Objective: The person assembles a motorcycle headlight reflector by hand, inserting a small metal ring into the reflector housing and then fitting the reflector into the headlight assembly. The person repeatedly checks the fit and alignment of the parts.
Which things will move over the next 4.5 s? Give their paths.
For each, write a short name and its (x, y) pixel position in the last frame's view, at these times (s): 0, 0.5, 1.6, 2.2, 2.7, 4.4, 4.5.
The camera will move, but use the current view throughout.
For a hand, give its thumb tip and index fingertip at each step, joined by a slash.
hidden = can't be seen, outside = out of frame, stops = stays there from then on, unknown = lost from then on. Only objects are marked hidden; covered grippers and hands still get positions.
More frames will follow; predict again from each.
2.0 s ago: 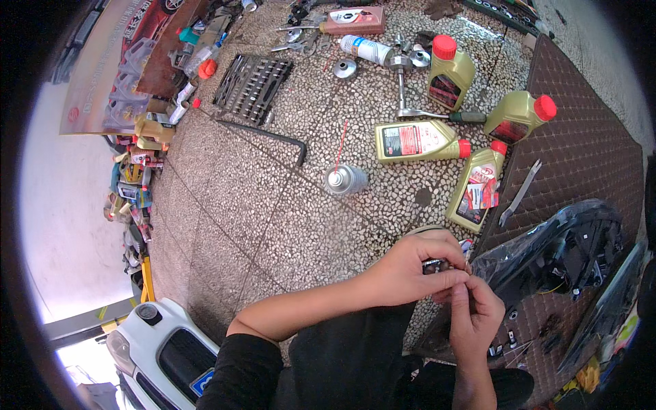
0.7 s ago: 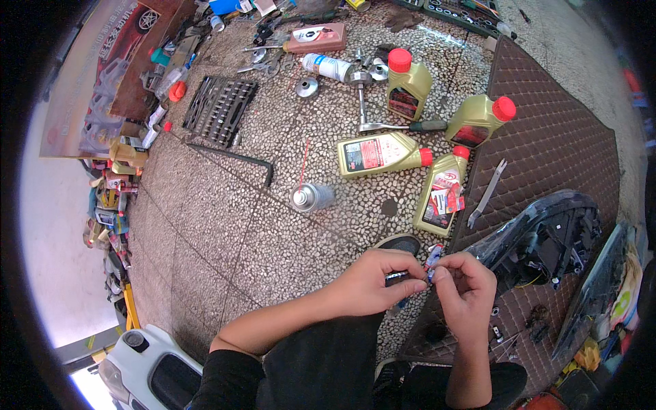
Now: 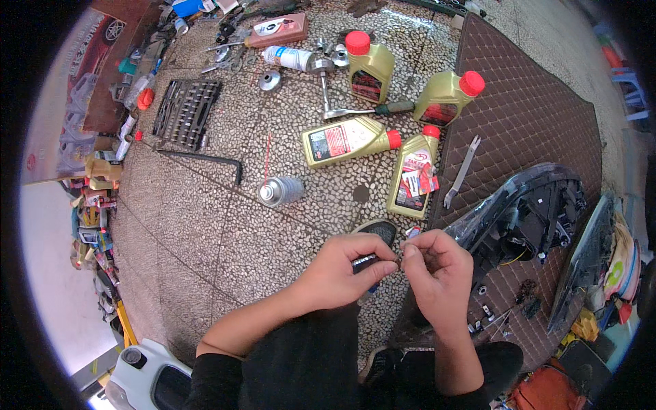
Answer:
chrome metal retaining ring: (364, 262) (358, 261) (352, 237) (361, 243) (364, 249) stops
thin metal rod: (400, 259) (399, 258) (391, 282) (377, 268) (373, 263) (406, 265) (409, 265)
left hand: (391, 269)/(390, 262) (389, 266)/(389, 265) (305, 191)/(382, 210) (313, 193)/(399, 222) (320, 199)/(395, 240) (323, 223)/(398, 246) (327, 225)/(399, 249)
right hand: (406, 249)/(405, 246) (408, 250)/(403, 246) (384, 290)/(370, 277) (383, 284)/(362, 293) (378, 287)/(359, 299) (408, 277)/(410, 265) (411, 277)/(414, 262)

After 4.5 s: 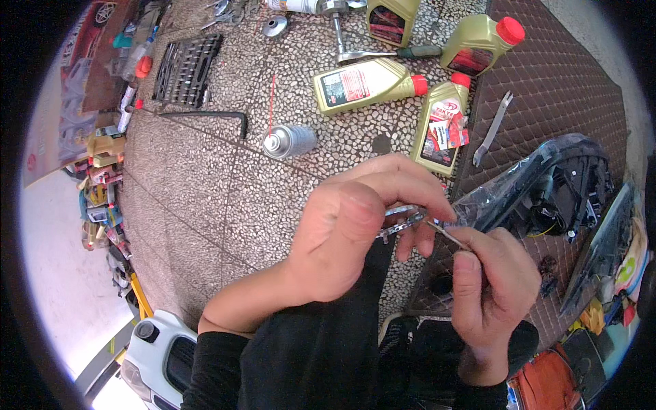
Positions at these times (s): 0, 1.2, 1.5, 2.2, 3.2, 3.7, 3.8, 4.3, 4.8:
chrome metal retaining ring: (400, 219) (399, 241) (394, 241) (391, 237) (390, 245) (395, 238) (397, 238) (390, 242) (392, 203)
left hand: (346, 179)/(441, 216) (426, 158)/(414, 257) (416, 155)/(410, 259) (426, 159)/(410, 262) (434, 171)/(404, 272) (427, 163)/(406, 260) (429, 164)/(406, 259) (429, 162)/(405, 269) (377, 116)/(427, 210)
right hand: (450, 252)/(455, 233) (469, 238)/(472, 224) (466, 240)/(471, 225) (465, 234)/(467, 219) (467, 243)/(471, 221) (464, 238)/(473, 223) (464, 239)/(473, 226) (465, 245)/(472, 221) (476, 248)/(473, 240)

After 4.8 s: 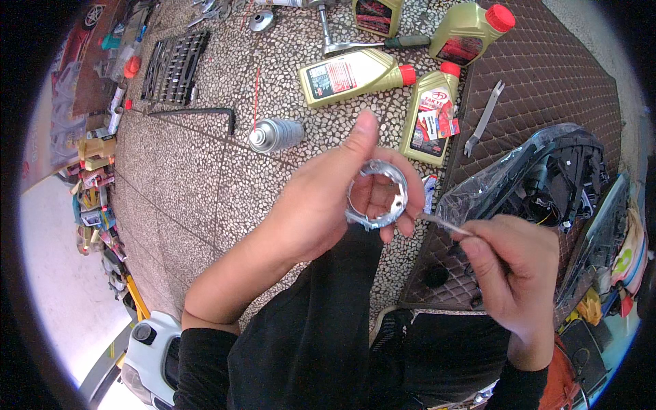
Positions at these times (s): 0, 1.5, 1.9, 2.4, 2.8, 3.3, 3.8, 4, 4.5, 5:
chrome metal retaining ring: (376, 194) (373, 192) (373, 190) (387, 184) (391, 182) (394, 174) (386, 165) (385, 163) (378, 160) (381, 169)
thin metal rod: (446, 224) (425, 226) (423, 223) (398, 237) (403, 232) (398, 224) (393, 217) (393, 215) (388, 209) (404, 222)
left hand: (358, 104)/(414, 201) (334, 99)/(407, 190) (340, 98)/(408, 186) (329, 101)/(417, 157) (327, 129)/(417, 152) (338, 104)/(407, 144) (336, 102)/(391, 137) (333, 106)/(389, 136) (322, 110)/(384, 124) (310, 107)/(396, 120)
right hand: (467, 240)/(465, 232) (445, 248)/(449, 233) (438, 252)/(449, 232) (419, 260)/(410, 254) (416, 256)/(412, 251) (404, 247)/(405, 236) (394, 242)/(404, 223) (394, 239)/(405, 217) (406, 233)/(408, 211) (420, 242)/(413, 234)

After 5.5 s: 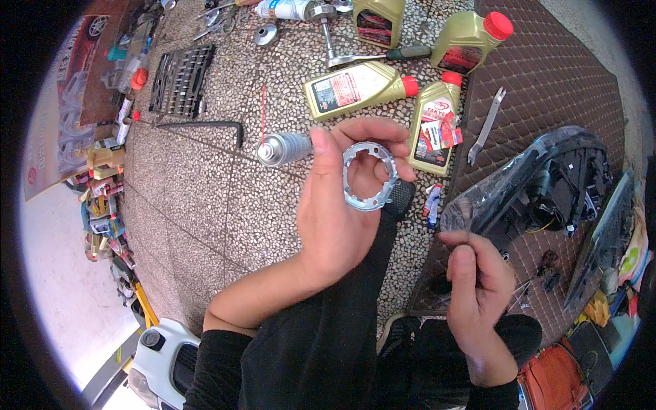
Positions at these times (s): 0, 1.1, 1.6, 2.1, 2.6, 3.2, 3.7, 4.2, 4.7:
chrome metal retaining ring: (369, 176) (372, 178) (374, 173) (388, 171) (445, 190) (472, 224) (468, 232) (469, 240) (470, 234)
round black and silver bulb holder: (505, 256) (505, 256) (505, 256) (505, 256) (502, 257) (522, 249) (493, 243) (494, 246) (499, 247)
left hand: (306, 128)/(388, 138) (372, 158)/(395, 162) (367, 155)/(394, 156) (381, 150)/(407, 156) (439, 169)/(462, 163) (463, 201)/(489, 193) (455, 249)/(486, 203) (463, 253)/(488, 201) (461, 237)/(489, 200)
right hand: (451, 251)/(444, 244) (398, 269)/(398, 261) (400, 267)/(400, 262) (459, 287)/(460, 288) (497, 261)/(506, 254) (498, 265)/(525, 233) (466, 263)/(491, 227) (462, 268)/(491, 230) (464, 270)/(499, 233)

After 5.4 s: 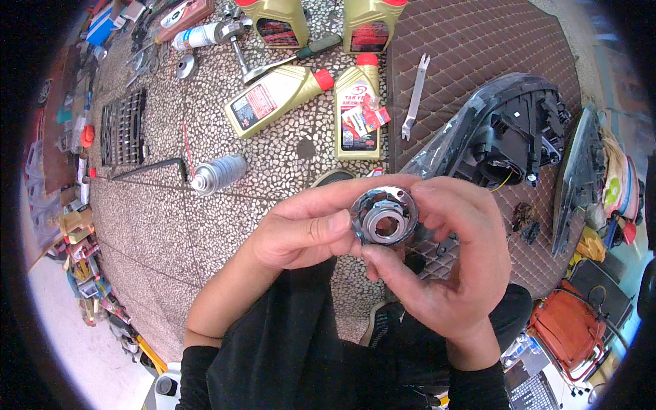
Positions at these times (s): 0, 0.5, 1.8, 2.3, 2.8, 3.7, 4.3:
chrome metal retaining ring: (384, 215) (388, 217) (385, 209) (385, 203) (388, 209) (386, 207) (381, 199)
round black and silver bulb holder: (386, 222) (389, 226) (387, 212) (410, 209) (393, 218) (392, 211) (387, 201)
left hand: (341, 213)/(399, 181) (353, 218)/(404, 177) (349, 197)/(400, 170) (358, 222)/(396, 153) (368, 254)/(410, 162) (364, 256)/(401, 159) (360, 236)/(394, 149)
right hand: (374, 248)/(414, 201) (384, 252)/(417, 212) (399, 238)/(396, 186) (407, 238)/(429, 185) (388, 243)/(414, 198) (384, 243)/(417, 198) (434, 210)/(427, 172)

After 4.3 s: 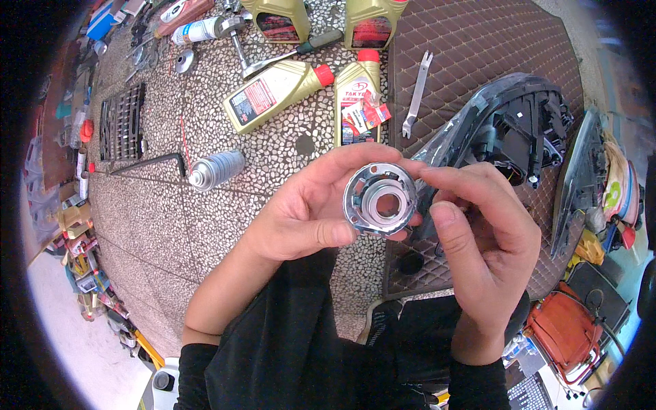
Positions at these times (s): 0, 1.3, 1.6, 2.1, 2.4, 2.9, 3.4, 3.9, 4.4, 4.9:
chrome metal retaining ring: (379, 200) (385, 209) (385, 206) (382, 210) (383, 214) (386, 218) (387, 219) stops
round black and silver bulb holder: (385, 204) (395, 218) (391, 211) (388, 214) (390, 222) (395, 225) (395, 228) stops
left hand: (357, 237)/(394, 148) (364, 255)/(406, 161) (361, 246)/(402, 156) (351, 238)/(398, 162) (351, 248)/(397, 167) (358, 251)/(401, 170) (362, 250)/(399, 170) (364, 260)/(405, 173) (364, 268)/(406, 178) (363, 265)/(406, 178)
right hand: (433, 213)/(428, 173) (391, 243)/(413, 188) (424, 231)/(435, 182) (405, 246)/(430, 183) (397, 249)/(419, 187) (406, 249)/(403, 196) (401, 251)/(392, 198) (402, 247)/(397, 202) (405, 246)/(417, 192) (396, 247)/(410, 203)

